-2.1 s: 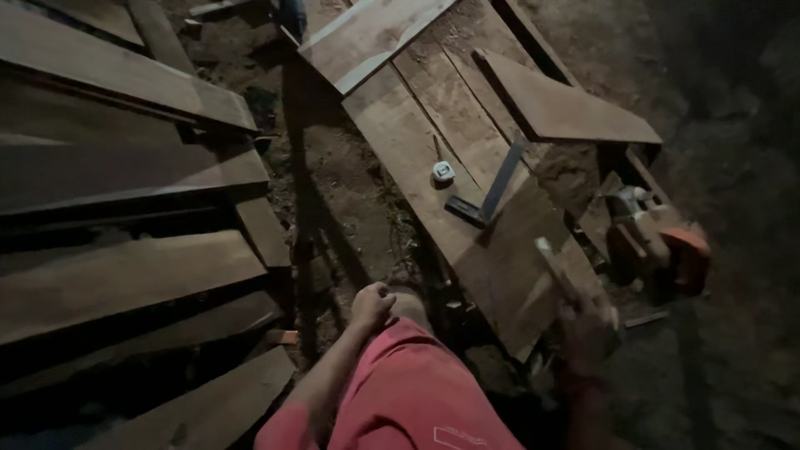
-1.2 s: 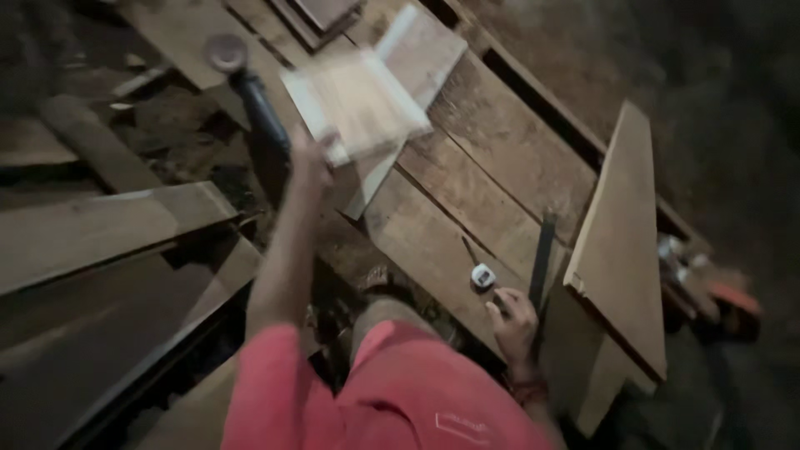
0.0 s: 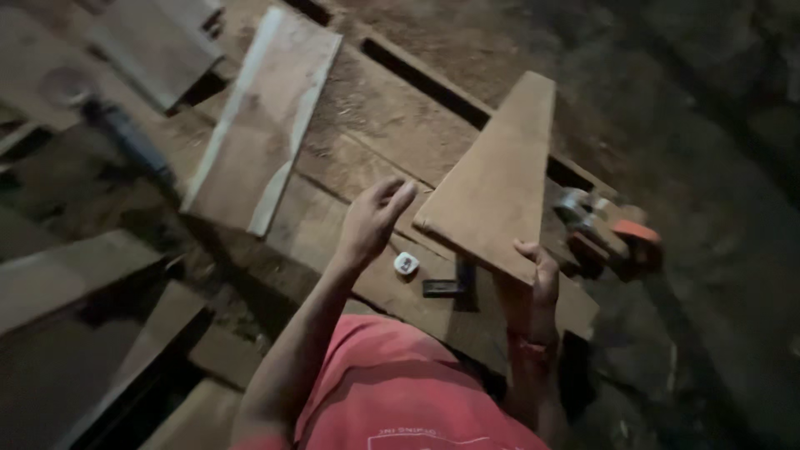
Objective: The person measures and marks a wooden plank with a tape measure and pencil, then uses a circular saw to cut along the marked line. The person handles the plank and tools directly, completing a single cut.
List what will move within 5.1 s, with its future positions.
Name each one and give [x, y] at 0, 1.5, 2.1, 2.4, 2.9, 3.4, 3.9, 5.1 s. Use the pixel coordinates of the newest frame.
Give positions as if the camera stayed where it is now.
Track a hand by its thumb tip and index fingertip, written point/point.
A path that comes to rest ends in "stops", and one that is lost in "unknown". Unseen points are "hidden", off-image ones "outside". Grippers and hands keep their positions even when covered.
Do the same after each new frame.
reddish plank with pale edges: [264, 121] [361, 161] [385, 155] [373, 205] [378, 204] [394, 226] [430, 240] [417, 272]
long plain brown plank: [502, 181] [493, 173] [376, 95] stops
left hand: [411, 190]/[408, 184] [314, 251]/[301, 262] [374, 229]/[367, 229] [331, 289]/[338, 263] [358, 301]/[358, 278] [335, 302]/[319, 286] [369, 260]/[350, 216] [409, 245]/[398, 251]
right hand: [524, 246]/[506, 236] [543, 256]/[530, 247] [451, 250]/[437, 253] [422, 254]/[400, 262] [385, 273]/[387, 273] [441, 264]/[444, 258] [488, 303]/[498, 286] [518, 290]/[522, 287]

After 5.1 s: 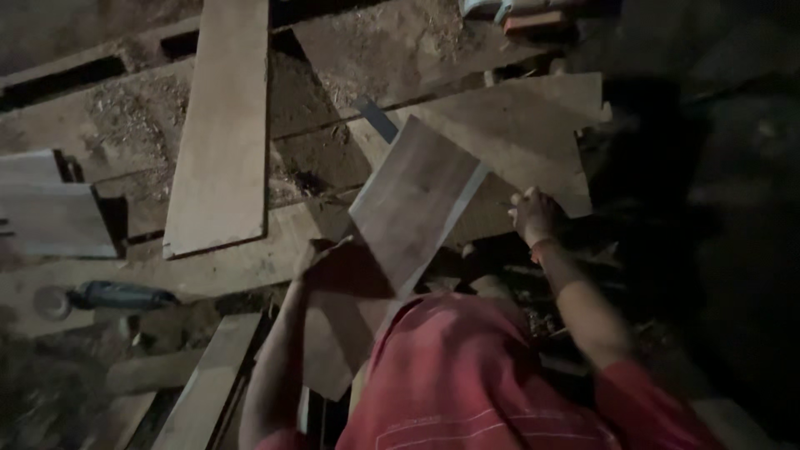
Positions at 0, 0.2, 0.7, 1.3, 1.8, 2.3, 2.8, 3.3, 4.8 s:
reddish plank with pale edges: [385, 244] [417, 238] [543, 208] [547, 228] [556, 230] [577, 241] [585, 261] [588, 262] [498, 223]
white tape measure: [357, 200] [357, 200] [357, 200] [357, 200] [357, 194] [347, 197] [332, 201] [311, 208] [311, 208]
dark metal try square: [380, 122] [380, 122] [380, 122] [380, 122] [397, 128] [333, 120] [321, 139] [345, 144] [345, 144]
blue pencil: hidden hidden [686, 260] [680, 296] [677, 291] hidden hidden hidden hidden
left hand: [343, 233]/[348, 238] [386, 223]/[371, 228] [541, 238]/[549, 218] [548, 276]/[558, 237] [419, 167]/[404, 161] [369, 170]/[356, 160] [362, 220]/[353, 202] [499, 299]/[489, 250] [400, 246]/[377, 258]
right hand: [513, 195]/[520, 189] [521, 203]/[524, 197] [754, 237]/[699, 231] [713, 262]/[701, 255] [713, 256]/[710, 261] [742, 267]/[755, 266] [750, 294]/[765, 297] [735, 280]/[742, 284] [608, 224]/[607, 217]

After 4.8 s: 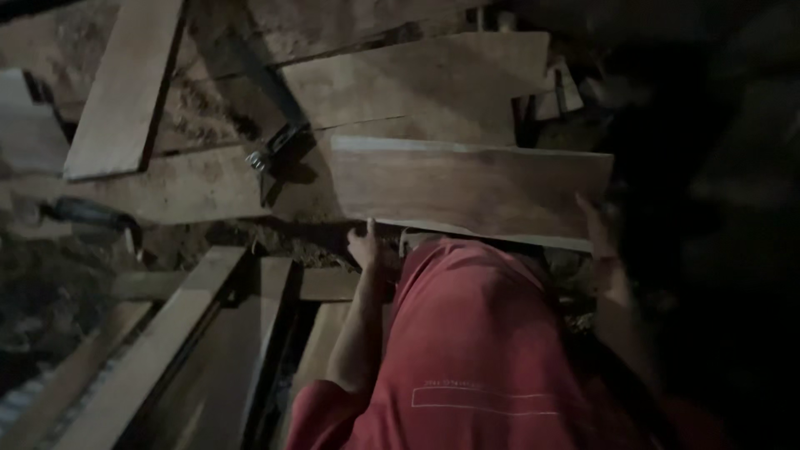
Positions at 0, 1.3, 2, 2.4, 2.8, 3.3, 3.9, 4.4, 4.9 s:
reddish plank with pale edges: [472, 190] [422, 282] [487, 169] [511, 173] [472, 169] stops
white tape measure: [259, 161] [259, 161] [259, 161] [259, 161] [278, 175] [490, 225] [374, 231] [343, 213] [323, 204]
blue pencil: hidden [634, 300] [640, 210] [642, 184] [571, 198] [474, 216] [635, 191] [617, 187] [624, 194]
left hand: [373, 211]/[352, 222] [320, 236]/[356, 208] [403, 201]/[427, 217] [302, 196]/[271, 199] [270, 169]/[288, 165] [465, 222]/[460, 199] [382, 232]/[382, 228] [371, 206]/[358, 209] [339, 200]/[338, 196]
right hand: [580, 195]/[583, 187] [603, 316]/[605, 292] [632, 157]/[640, 180] [603, 171]/[620, 169] [528, 210]/[537, 216] [465, 210]/[465, 198] [600, 186]/[606, 181] [593, 177]/[601, 169] [603, 173]/[606, 171]

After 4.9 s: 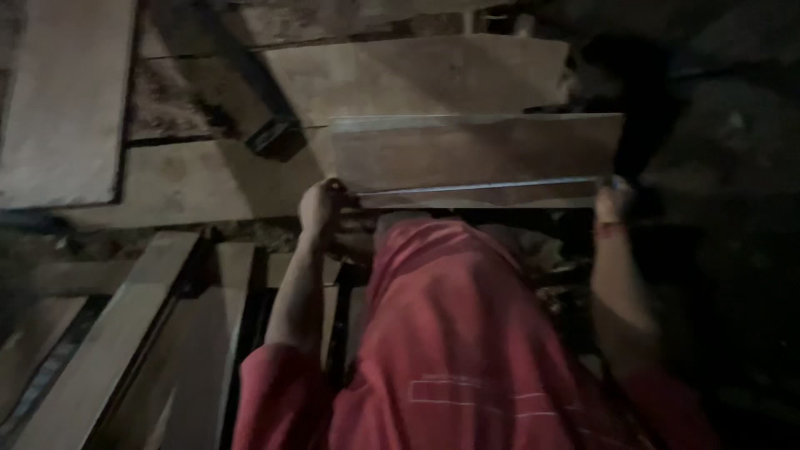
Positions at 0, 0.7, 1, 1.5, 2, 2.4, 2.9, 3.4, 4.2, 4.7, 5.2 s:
white tape measure: [335, 196] [354, 177] [360, 172] [371, 156] [397, 143] [413, 126] [382, 133] [434, 93] [439, 90] [430, 99] [446, 92]
blue pencil: [615, 183] [624, 168] [624, 183] [588, 201] [617, 195] [626, 198] [577, 193] [566, 189] [544, 191] stops
left hand: [340, 193]/[337, 189] [352, 186]/[349, 184] [342, 187]/[334, 179] [330, 180]/[329, 171] [315, 177]/[304, 181] [337, 171]/[335, 168] [330, 169]/[323, 165] [365, 144]/[356, 124] [371, 145]/[363, 126] [363, 146]/[354, 127] [364, 137]/[363, 104]
right hand: [596, 163]/[598, 161] [603, 155]/[608, 148] [603, 170]/[610, 165] [634, 205]/[591, 194] [607, 184]/[611, 180] [608, 187]/[614, 183] [569, 185]/[562, 179] [552, 175]/[549, 171] [530, 179]/[530, 173] stops

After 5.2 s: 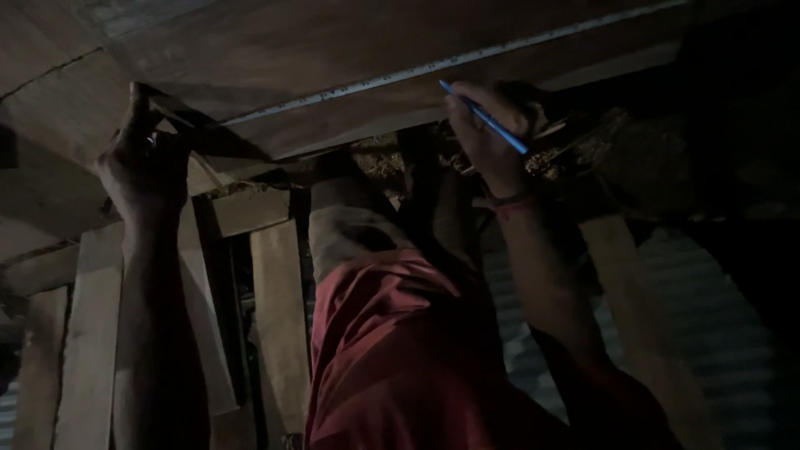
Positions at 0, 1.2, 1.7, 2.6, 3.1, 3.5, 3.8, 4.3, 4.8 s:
white tape measure: [160, 141] [182, 145] [182, 146] [185, 158] [176, 144] [172, 143] [173, 146] [156, 127] [170, 125]
blue pencil: [484, 117] [691, 48] [693, 35] [682, 38] [686, 35] [688, 27] [684, 34] [670, 61] [697, 43]
left hand: [180, 129]/[137, 82] [196, 141]/[158, 114] [192, 145]/[159, 119] [211, 156]/[166, 111] [188, 142]/[179, 138] [182, 145]/[181, 137] [190, 140]/[180, 139] [158, 123]/[162, 143] [182, 116]/[178, 135]
right hand: [454, 103]/[455, 87] [686, 21]/outside [681, 15]/outside [672, 15]/[676, 7] [675, 12]/[678, 7] [673, 14]/[709, 10] [667, 14]/[668, 2] [658, 40]/[665, 25] [683, 20]/[693, 5]

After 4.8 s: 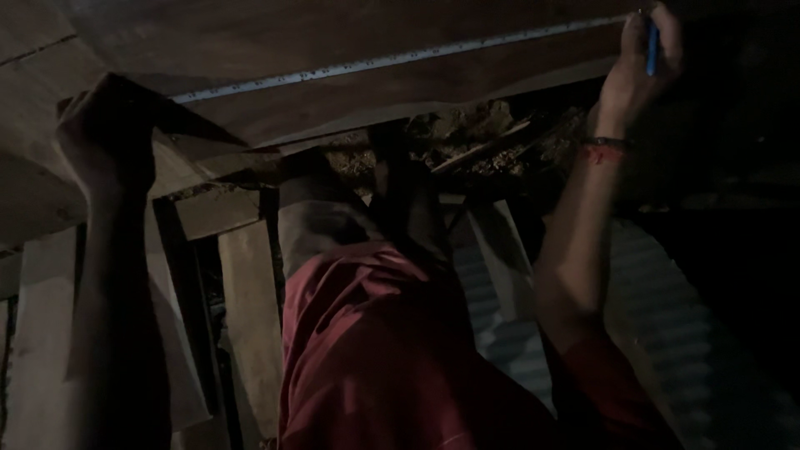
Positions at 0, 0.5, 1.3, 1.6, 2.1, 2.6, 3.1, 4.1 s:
white tape measure: [122, 108] [118, 105] [127, 102] [118, 104] [110, 101] [115, 114] [112, 110] [106, 92]
blue pencil: [651, 48] [644, 49] [637, 53] [631, 48] [621, 51] [472, 113] stops
left hand: [136, 99]/[131, 120] [134, 110]/[132, 119] [127, 106]/[126, 121] [122, 108]/[125, 106] [101, 94]/[128, 95] [132, 114]/[121, 105] [131, 102]/[130, 113] [114, 88]/[111, 100]
right hand: [639, 25]/[647, 12] [627, 37]/[632, 30] [624, 37]/[640, 35] [616, 28]/[620, 37] [611, 25]/[628, 16] [450, 96]/[452, 70] [435, 85]/[436, 74] [441, 93]/[439, 79]

